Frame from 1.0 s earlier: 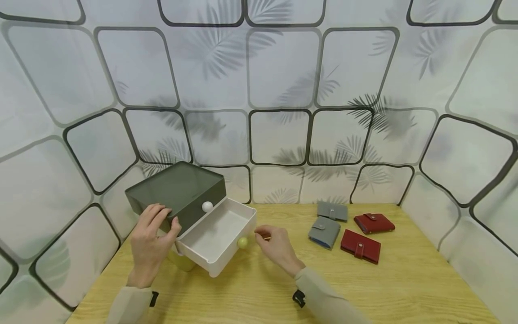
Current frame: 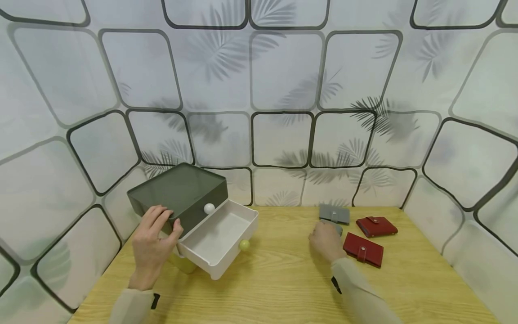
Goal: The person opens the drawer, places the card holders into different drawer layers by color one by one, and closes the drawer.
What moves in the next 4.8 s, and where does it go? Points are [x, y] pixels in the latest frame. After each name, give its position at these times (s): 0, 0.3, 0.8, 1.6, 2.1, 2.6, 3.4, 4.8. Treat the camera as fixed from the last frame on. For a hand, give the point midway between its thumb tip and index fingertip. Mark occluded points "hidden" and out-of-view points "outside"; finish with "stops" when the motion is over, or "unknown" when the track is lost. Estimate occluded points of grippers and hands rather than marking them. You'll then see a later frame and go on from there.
gray card holder: [333, 229] [325, 232] [317, 231] [306, 235] [307, 234] [306, 234] [304, 223] [269, 211]
right hand: [313, 237] [317, 238] [308, 240] [308, 238] [311, 238] [310, 238] [308, 227] [276, 215]

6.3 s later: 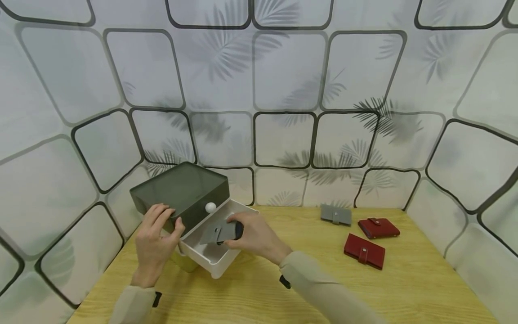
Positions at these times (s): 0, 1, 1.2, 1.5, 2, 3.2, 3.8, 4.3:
gray card holder: [223, 232] [208, 244] stops
right hand: [226, 232] [206, 237] [210, 231] [222, 223] [250, 215] [301, 214] [325, 212] [340, 216]

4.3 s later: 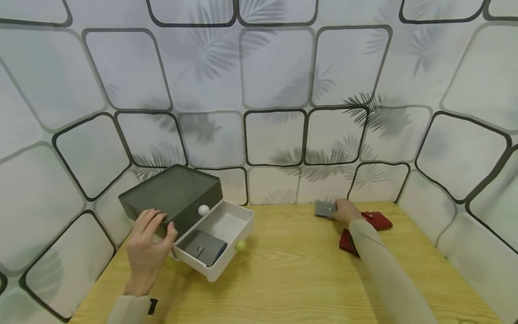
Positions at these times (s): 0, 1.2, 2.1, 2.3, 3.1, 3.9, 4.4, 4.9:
gray card holder: [329, 210] [320, 214] [314, 213] [310, 210] [292, 204] [273, 200] [257, 203] [237, 212]
right hand: [334, 212] [327, 221] [321, 216] [318, 213] [299, 207] [281, 202] [266, 204] [247, 211]

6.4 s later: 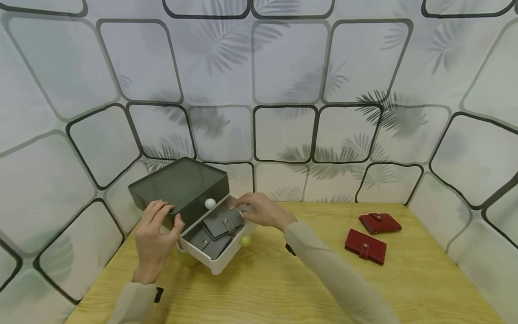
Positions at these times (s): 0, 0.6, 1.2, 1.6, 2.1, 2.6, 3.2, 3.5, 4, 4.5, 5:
white drawer with yellow knob: [220, 233] [220, 233] [220, 233] [221, 234] [218, 233] [211, 231] [206, 227] stops
right hand: [238, 209] [250, 211] [252, 229] [244, 241] [239, 241] [225, 231] [212, 224] [211, 223] [213, 237] [214, 239] [223, 244]

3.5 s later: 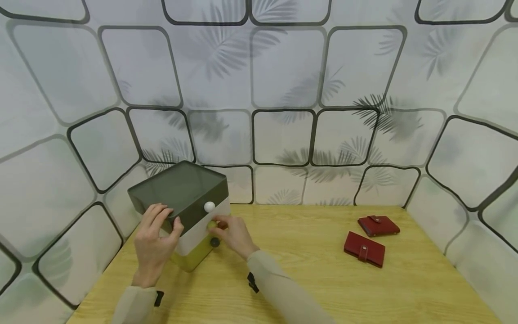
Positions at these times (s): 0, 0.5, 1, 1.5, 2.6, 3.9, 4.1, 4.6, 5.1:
yellow-green drawer with dark knob: [204, 249] [204, 248] [204, 248] [212, 246] [220, 249] [224, 252] stops
right hand: [210, 226] [213, 240] [213, 242] [222, 247] [241, 257] [251, 262] [252, 261] [258, 256] [287, 244]

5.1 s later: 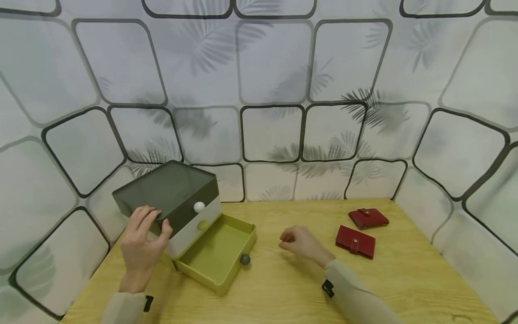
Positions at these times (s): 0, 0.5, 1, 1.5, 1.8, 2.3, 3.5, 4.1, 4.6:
red card holder: [355, 242] [355, 242] [355, 242] [355, 242] [355, 241] [351, 238] [321, 227] [304, 223] [287, 223]
right hand: [279, 241] [309, 230] [341, 232] [357, 245] [359, 249] [355, 246] [326, 231] [311, 228] [293, 226]

